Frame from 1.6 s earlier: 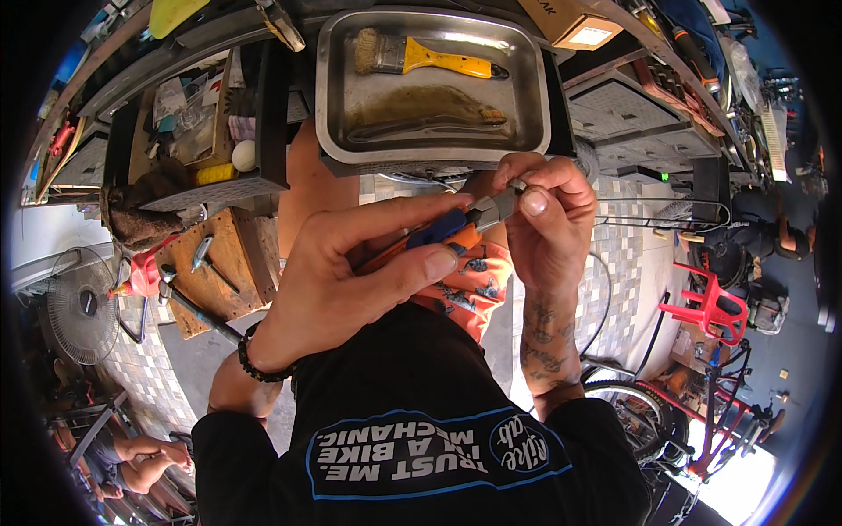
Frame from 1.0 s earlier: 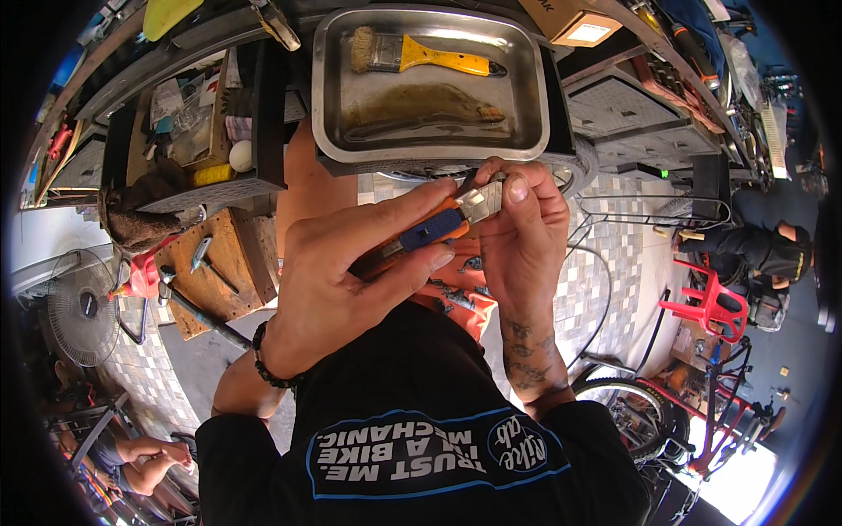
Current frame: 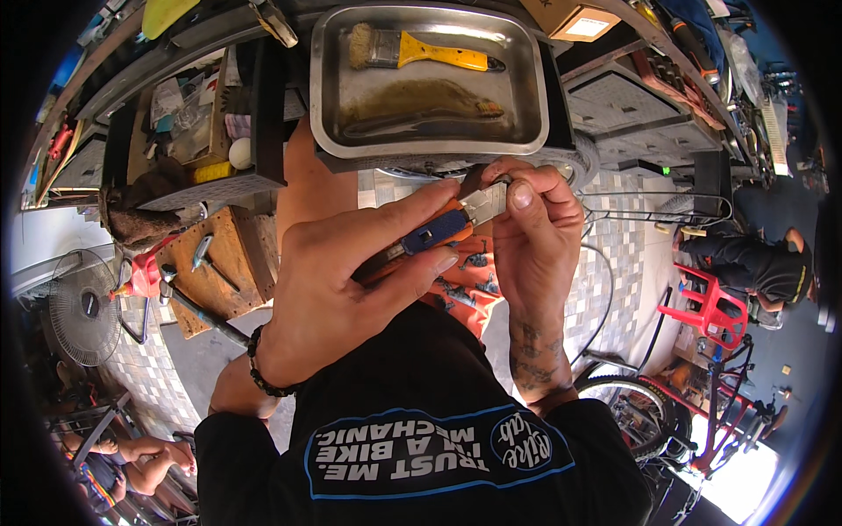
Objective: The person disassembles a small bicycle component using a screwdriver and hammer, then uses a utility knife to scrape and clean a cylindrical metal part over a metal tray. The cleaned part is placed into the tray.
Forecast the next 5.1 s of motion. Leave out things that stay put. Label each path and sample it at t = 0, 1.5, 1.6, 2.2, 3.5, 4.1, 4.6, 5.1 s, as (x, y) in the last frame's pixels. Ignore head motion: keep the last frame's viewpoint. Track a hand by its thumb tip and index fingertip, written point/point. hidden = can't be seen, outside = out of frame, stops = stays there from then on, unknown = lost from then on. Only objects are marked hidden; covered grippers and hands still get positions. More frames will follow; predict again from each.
small cylindrical metal part: (504, 180) (504, 201) (505, 201) (502, 196) (505, 184) stops
left hand: (432, 263)/(446, 188) (435, 266)/(449, 199) stops
right hand: (516, 190)/(512, 181) (512, 205)/(504, 179) (513, 208)/(505, 183) (506, 204)/(502, 184) (508, 201)/(508, 165) stops

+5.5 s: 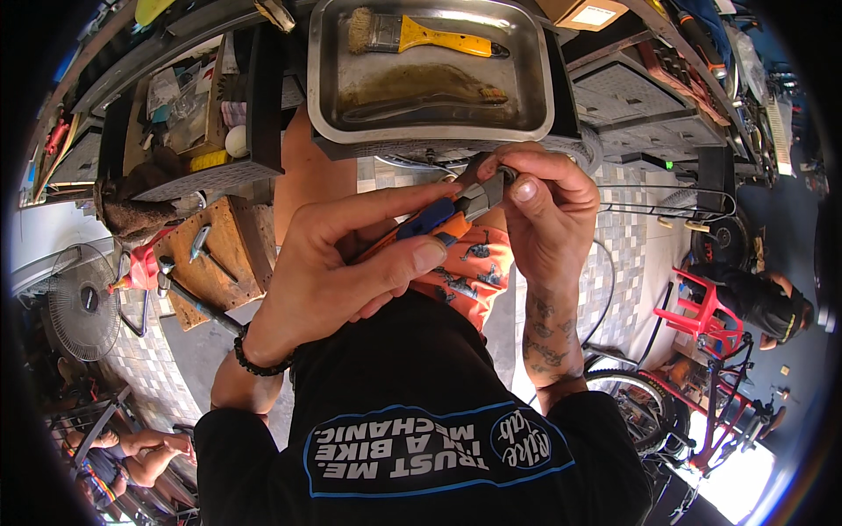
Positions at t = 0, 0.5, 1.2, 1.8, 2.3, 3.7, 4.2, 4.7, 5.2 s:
small cylindrical metal part: (507, 174) (497, 163) (492, 163) (491, 162) (489, 165) (496, 188) stops
left hand: (429, 252)/(443, 193) (431, 243)/(442, 183) (436, 253)/(435, 183) (435, 247)/(436, 177) (427, 249)/(431, 177) (424, 235)/(435, 180) (437, 256)/(446, 188) (434, 247)/(447, 183) (435, 243)/(443, 182)
right hand: (514, 185)/(507, 154) (498, 171)/(499, 143) (498, 175)/(500, 146) (495, 174)/(514, 143) (495, 184)/(534, 158) (488, 198)/(478, 159) (500, 211)/(489, 181) (498, 204)/(489, 173) (499, 202)/(492, 172)

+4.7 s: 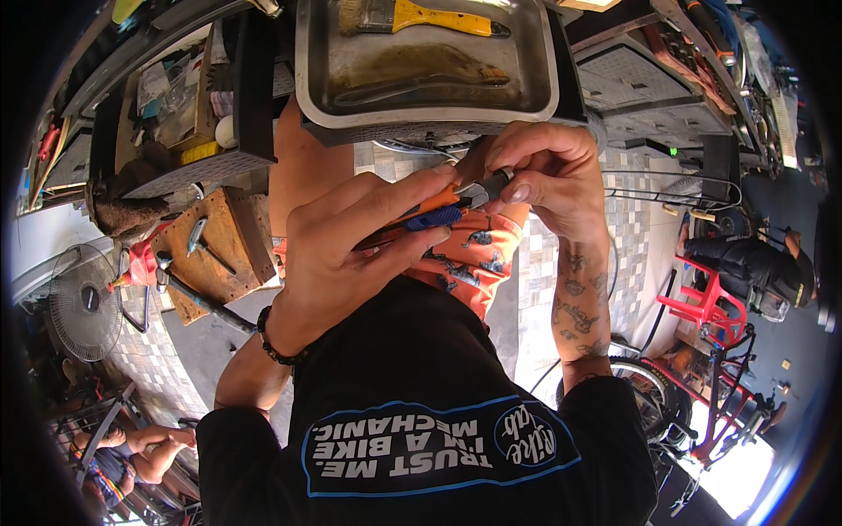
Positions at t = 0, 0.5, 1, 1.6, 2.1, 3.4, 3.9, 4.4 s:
orange and blue utility knife: (429, 214) (429, 213) (368, 95) (361, 50) (338, 50) (296, 48) (288, 48) (270, 65)
small cylindrical metal part: (504, 175) (500, 179) (520, 83) (430, 43) (447, 27) (335, 48) (326, 46) (352, 30)
left hand: (433, 236)/(446, 167) (434, 231)/(441, 167) (382, 124)/(384, 63) (348, 65)/(364, 35) (330, 62)/(339, 30) (272, 68)/(284, 36) (265, 62)/(275, 34) (272, 81)/(274, 34)
right hand: (500, 190)/(491, 157) (502, 188)/(494, 156) (522, 98)/(516, 68) (444, 47)/(425, 28) (454, 38)/(443, 19) (344, 45)/(348, 44) (340, 41)/(340, 40) (364, 30)/(357, 31)

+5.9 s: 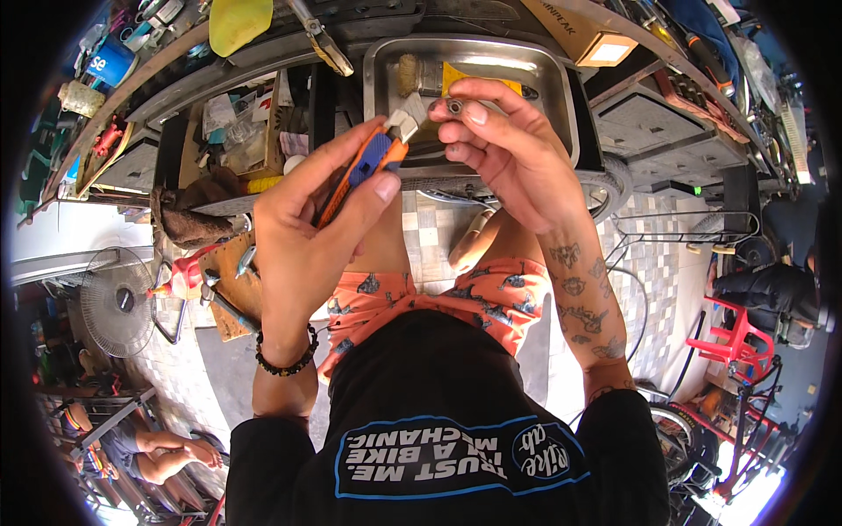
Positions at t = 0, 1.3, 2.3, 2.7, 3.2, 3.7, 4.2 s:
orange and blue utility knife: (368, 160) (420, 199) (421, 212) (439, 217) (444, 221) (444, 226) (449, 232)
small cylindrical metal part: (455, 107) (478, 141) (510, 151) (519, 168) (521, 174) (515, 178) (525, 187)
left hand: (389, 188)/(375, 138) (423, 221)/(432, 172) (427, 249)/(441, 184) (444, 252)/(454, 186) (441, 254)/(456, 199) (442, 246)/(457, 201) (446, 253)/(466, 203)
right hand: (478, 108)/(453, 89) (490, 146)/(476, 123) (513, 172)/(520, 138) (514, 190)/(528, 157) (520, 193)/(530, 168) (511, 200)/(525, 177) (517, 210)/(534, 181)

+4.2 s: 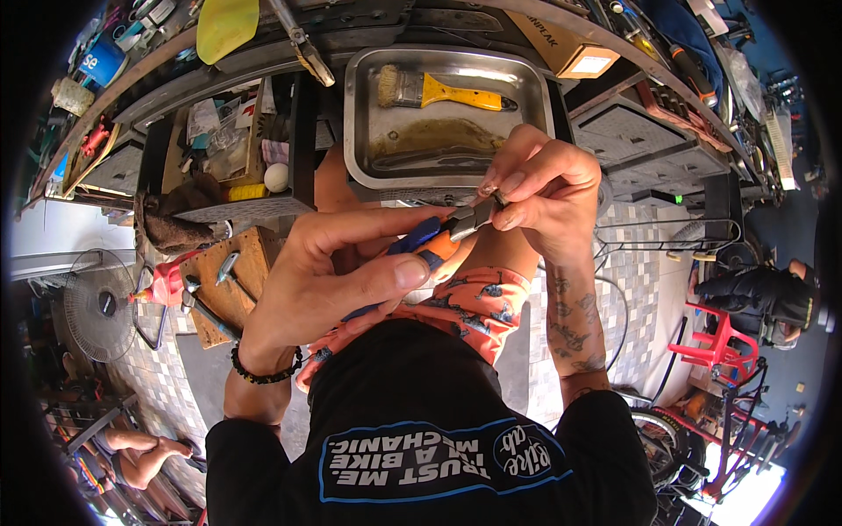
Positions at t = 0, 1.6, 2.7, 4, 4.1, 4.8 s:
orange and blue utility knife: (424, 243) (415, 250) (406, 266) stops
small cylindrical metal part: (499, 199) (488, 198) (488, 216) stops
left hand: (420, 264)/(441, 214) (420, 277)/(434, 203) (413, 294)/(427, 223) (413, 295)/(434, 228) (413, 296)/(435, 229) (419, 291)/(435, 230)
right hand: (491, 221)/(508, 193) (514, 208)/(493, 209) (499, 232)/(501, 210) (493, 238)/(502, 216) (492, 239)/(502, 216) (492, 230)/(501, 212)

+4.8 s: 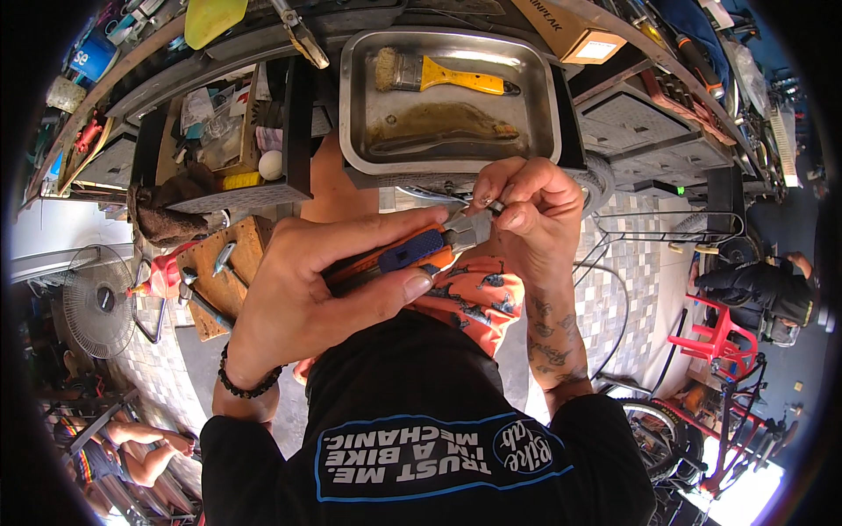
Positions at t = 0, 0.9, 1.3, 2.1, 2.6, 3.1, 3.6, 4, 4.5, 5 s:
orange and blue utility knife: (409, 254) (417, 261) (414, 266) (428, 260) (418, 259) (406, 262) (406, 264) (410, 267) (417, 270) (427, 287)
small cylindrical metal part: (496, 206) (491, 204) (489, 213) (493, 220) (480, 228) (476, 223) (482, 223) (486, 225) (491, 228) (504, 258)
left hand: (418, 281)/(435, 217) (423, 288)/(432, 211) (421, 295)/(429, 217) (423, 287)/(439, 218) (417, 283)/(430, 219) (415, 287)/(427, 218) (417, 296)/(431, 223) (422, 301)/(434, 225) (424, 296)/(438, 219) (427, 319)/(443, 241)
right hand: (495, 216)/(504, 198) (503, 219)/(497, 213) (498, 229)/(498, 218) (508, 232)/(500, 228) (498, 232)/(490, 232) (469, 246)/(476, 213) (476, 237)/(481, 208) (475, 238)/(481, 211) (483, 248)/(486, 216) (513, 281)/(507, 237)

